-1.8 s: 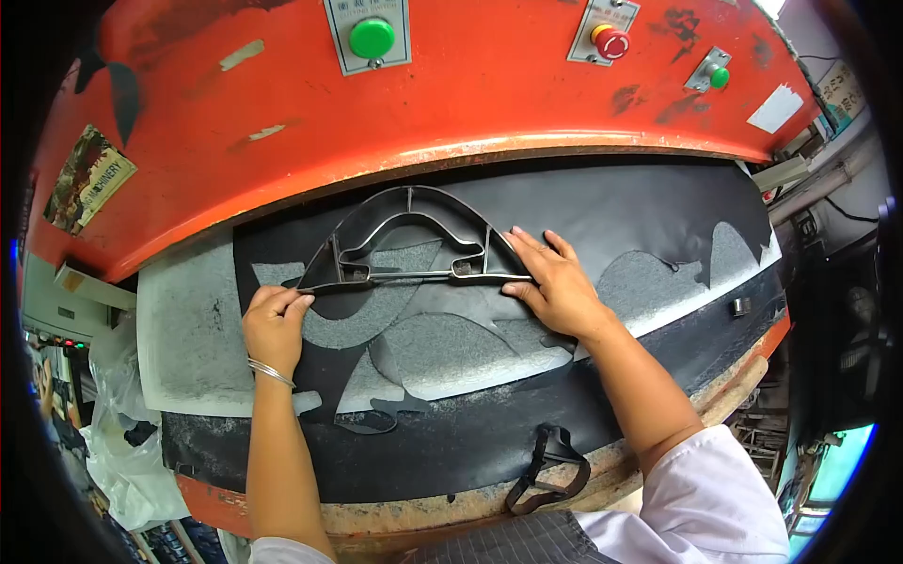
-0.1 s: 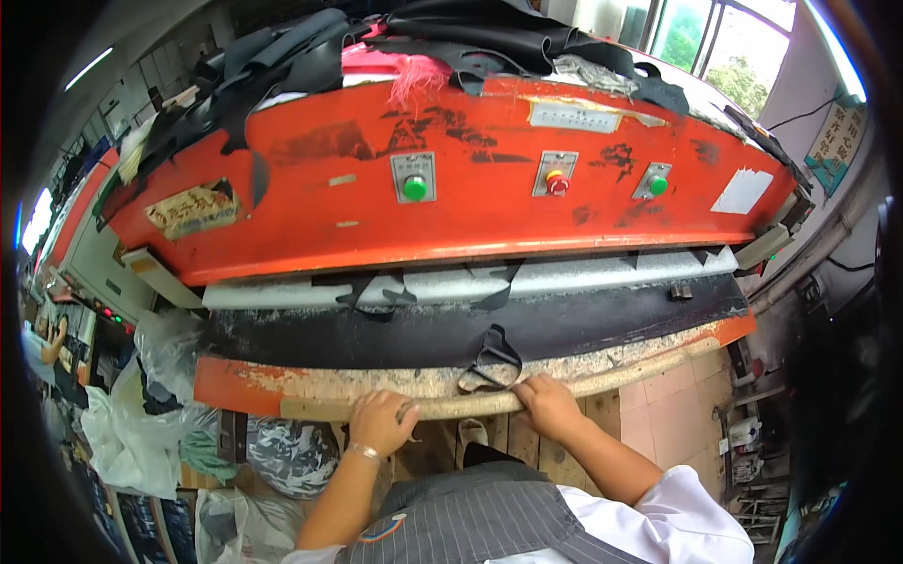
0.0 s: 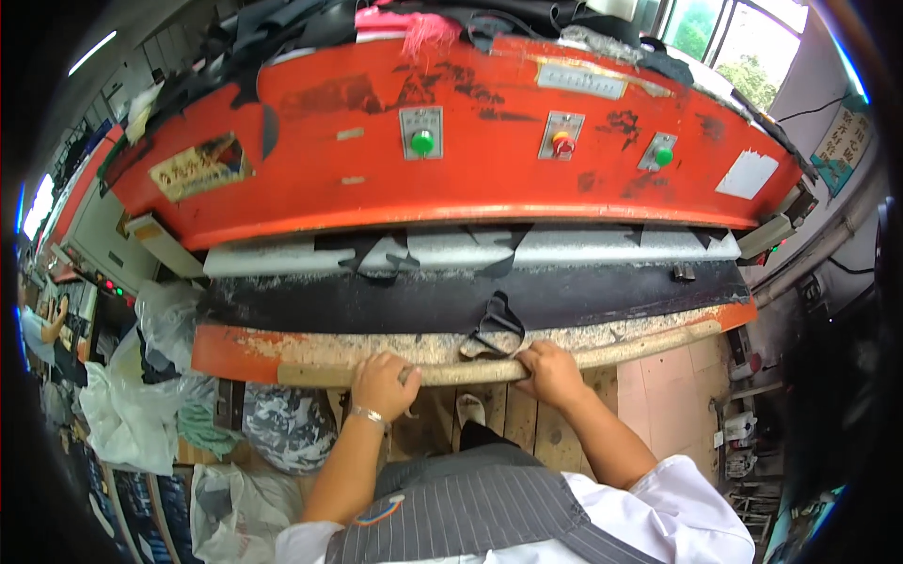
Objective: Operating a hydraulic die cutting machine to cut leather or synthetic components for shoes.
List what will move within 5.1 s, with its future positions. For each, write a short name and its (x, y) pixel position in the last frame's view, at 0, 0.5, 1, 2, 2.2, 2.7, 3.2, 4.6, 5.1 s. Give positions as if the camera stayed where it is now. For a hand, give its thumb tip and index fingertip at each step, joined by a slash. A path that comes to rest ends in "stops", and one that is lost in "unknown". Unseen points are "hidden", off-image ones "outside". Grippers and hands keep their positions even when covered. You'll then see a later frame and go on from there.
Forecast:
large arch-shaped metal cutting die: hidden (428, 219) (435, 223) (518, 213) (516, 217) (528, 220) (532, 229) (532, 229) (534, 216)
sliding press table with cutting board: (473, 289) (492, 334) (492, 334) (492, 334) (492, 334) (492, 334) (492, 334) (515, 279) (558, 295)
left hand: (416, 372)/(409, 371) (371, 214)/(367, 218) (384, 219)/(384, 203) (496, 252)/(486, 240) (487, 253)/(476, 240) (492, 253)/(486, 242) (479, 242)/(469, 235) (568, 363)/(561, 344) (522, 274)/(509, 253)
right hand: (522, 383)/(523, 361) (485, 375)/(481, 354) (448, 286)/(450, 272) (527, 256)/(516, 221) (541, 252)/(539, 209) (554, 251)/(566, 231) (588, 226)/(608, 200) (588, 308)/(577, 307) (506, 212)/(507, 209)

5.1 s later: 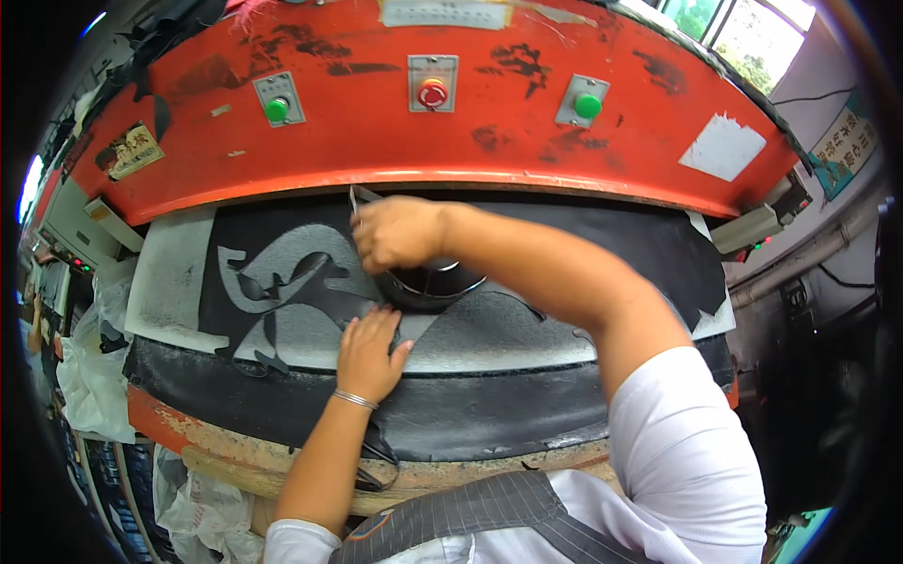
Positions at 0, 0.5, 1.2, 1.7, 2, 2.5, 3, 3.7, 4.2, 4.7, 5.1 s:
large arch-shaped metal cutting die: (427, 271) (492, 246) (478, 240) (472, 249) (469, 256) hidden hidden (473, 247) (541, 277) (608, 232) (570, 254)
sliding press table with cutting board: (430, 374) (430, 374) (430, 374) (430, 374) (430, 374) (430, 374) (470, 329) (521, 373) stops
left hand: (409, 346)/(395, 314) (419, 287)/(407, 243) (381, 264)/(378, 257) (380, 270)/(375, 263) (363, 273)/(351, 254) (260, 200)/(257, 235) (482, 430)/(473, 432) (423, 221)/(409, 213) (456, 263)/(465, 251) (562, 283)/(553, 274) (533, 291)/(526, 272)
right hand: (383, 268)/(386, 262) (536, 230)/(539, 226) (534, 283)/(546, 241) (531, 290)/(542, 247) (546, 281)/(571, 243) (586, 208)/(593, 214) (510, 446)/(508, 424) (565, 430)/(551, 413) (553, 350)/(524, 331) (626, 211)/(617, 221) (561, 234)/(563, 234)

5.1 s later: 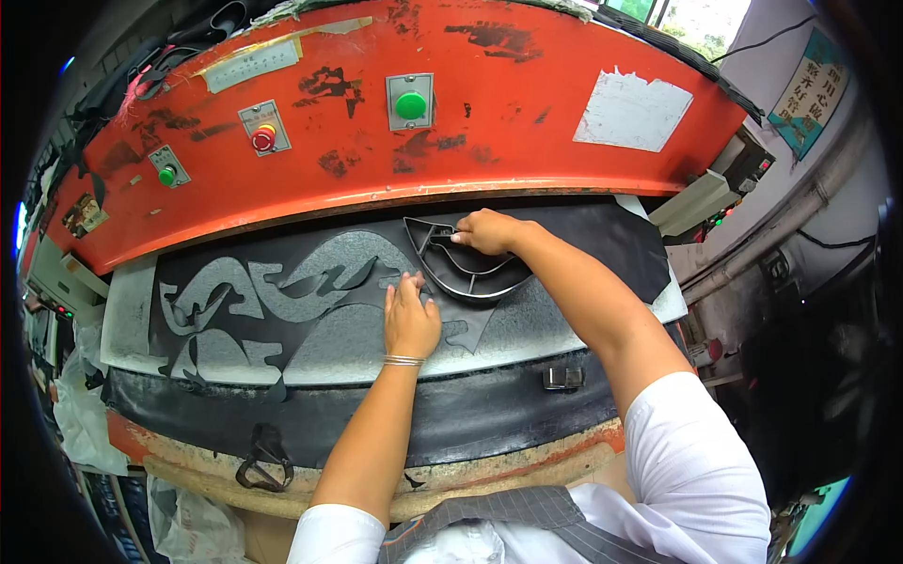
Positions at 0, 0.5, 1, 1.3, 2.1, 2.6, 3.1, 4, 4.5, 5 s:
large arch-shaped metal cutting die: (470, 259) (461, 259) (472, 261) (477, 263) hidden hidden (471, 203) (504, 216) (503, 212) (509, 220)
sliding press table with cutting board: (388, 384) (388, 384) (388, 384) (388, 384) (388, 384) (389, 337) (398, 366) stops
left hand: (427, 301)/(418, 283) (425, 305)/(416, 289) (430, 305)/(421, 288) (435, 307)/(426, 291) (222, 290)/(225, 305) (430, 437)/(424, 436) (445, 298)/(440, 287) (430, 250)/(419, 230) (421, 239)/(413, 234) (432, 242)/(425, 238)
right hand: (453, 239)/(462, 240) (487, 263)/(492, 217) (509, 294)/(524, 272) (518, 298)/(535, 274) (452, 332)/(463, 307) (500, 444)/(491, 419) (427, 244)/(411, 237) (533, 200)/(538, 203) (554, 249)/(561, 213) (561, 253)/(568, 219)

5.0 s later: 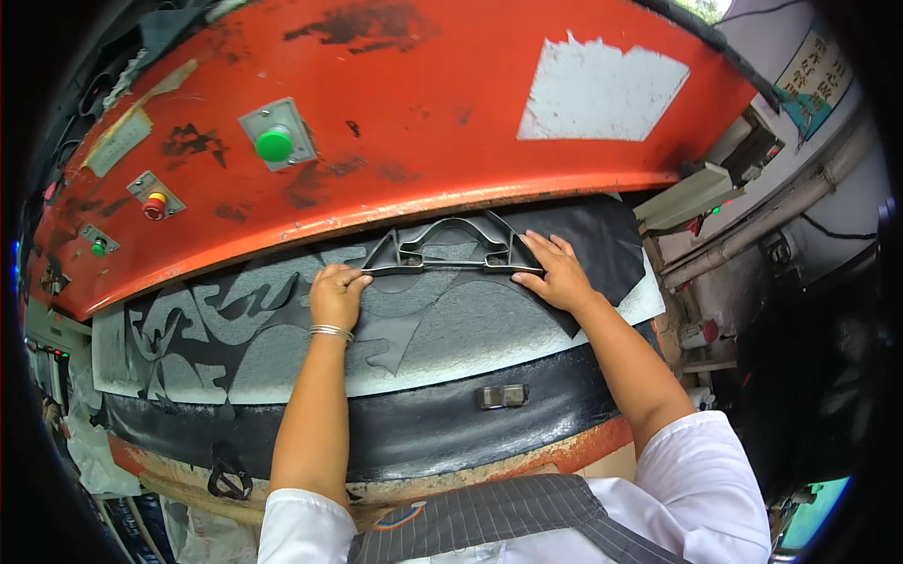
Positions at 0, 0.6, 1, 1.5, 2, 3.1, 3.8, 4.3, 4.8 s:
large arch-shaped metal cutting die: (451, 247) hidden hidden hidden (454, 271) (678, 363) (589, 290) (569, 279) (569, 279)
sliding press table with cutting board: (353, 398) (353, 398) (353, 398) (346, 346) (432, 430) stops
curved black leather piece: hidden hidden hidden hidden hidden (574, 335) (496, 339) (439, 446) (490, 473)
left hand: (367, 280)/(361, 276) (112, 284)/(97, 280) (306, 426)/(303, 414) (396, 451)/(384, 450) (407, 264)/(403, 254) (617, 443)/(594, 418) (483, 359)/(481, 350) (458, 482)/(452, 476) (507, 354)/(497, 329)
right hand: (516, 279)/(525, 236) (259, 207)/(276, 187) (400, 456)/(400, 426) (440, 471)/(430, 448) (559, 301)/(563, 262) (671, 360)/(666, 362) (570, 276)/(578, 272) (592, 230)/(583, 203) (595, 325)/(611, 288)

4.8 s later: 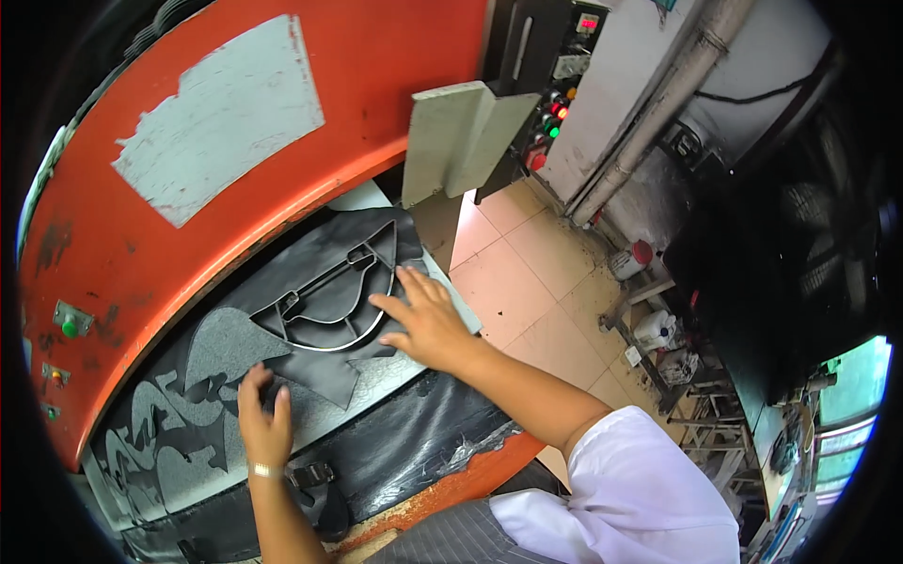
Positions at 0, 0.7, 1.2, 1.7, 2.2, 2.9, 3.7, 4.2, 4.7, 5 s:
large arch-shaped metal cutting die: (333, 296) (358, 308) (365, 314) (311, 249) (311, 249) (311, 249) (318, 324) (438, 421) (404, 479) (415, 486)
sliding press table with cutting board: (289, 454) (289, 454) (289, 454) (289, 454) (289, 454) (220, 396) (272, 468) stops
left hand: (285, 397)/(270, 377) (305, 360)/(299, 349) (311, 364)/(308, 354) (236, 359)/(222, 336) (78, 425)/(67, 427) (265, 470)/(262, 464) (257, 319)/(256, 300) (409, 432)/(387, 365) (290, 334)/(284, 320) (284, 329)/(286, 307)
right hand: (386, 338)/(381, 295) (400, 344)/(410, 312) (409, 346)/(420, 316) (377, 322)/(383, 275) (97, 346)/(98, 331) (330, 459)/(310, 436) (368, 363)/(328, 313) (482, 475)/(472, 411) (455, 516)/(436, 470) (382, 460)/(376, 412)

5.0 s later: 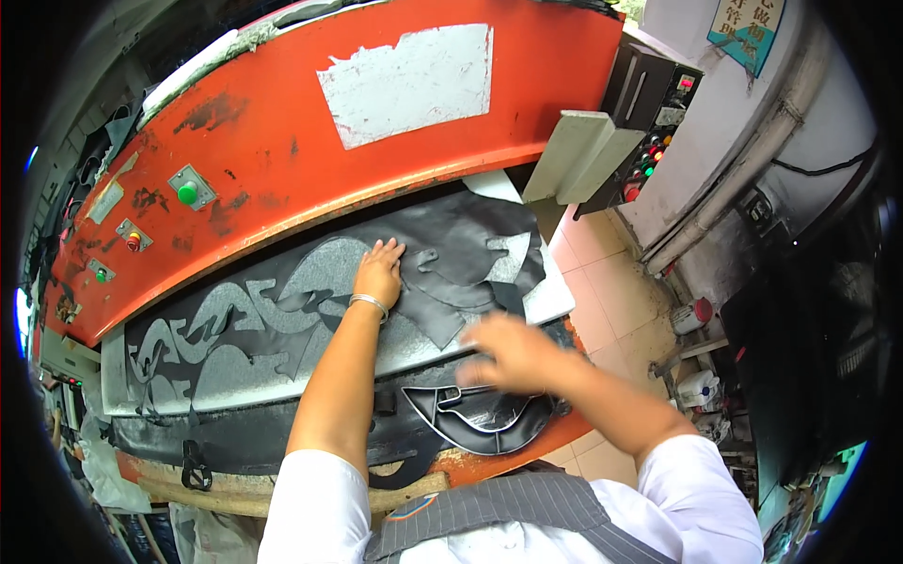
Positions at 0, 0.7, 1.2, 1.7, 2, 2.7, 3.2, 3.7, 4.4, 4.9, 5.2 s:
large arch-shaped metal cutting die: (477, 416) (477, 416) (477, 416) (506, 405) (489, 405) (307, 531) (297, 563) outside (328, 385) (321, 419) (315, 431)
curved black leather piece: (402, 474) (402, 474) (402, 474) (402, 474) (399, 461) (324, 560) outside outside outside hidden hidden
curved black leather piece: (463, 292) (582, 392) (489, 391) (356, 521) (380, 462) (333, 542) (325, 560) outside outside hidden hidden
left hand: (394, 262)/(401, 245) (392, 262)/(393, 237) (517, 419)/(522, 381) (351, 528)/(352, 522) (373, 445)/(349, 448) outside/(337, 557) outside outside outside outside (236, 475)/(203, 447)
right hand: (462, 381)/(467, 341) (607, 401)/(629, 400) (511, 446)/(507, 415) (515, 464)/(495, 436) (513, 445)/(503, 416) outside outside outside (350, 428)/(341, 407) (314, 478)/(296, 457) (384, 419)/(381, 385)

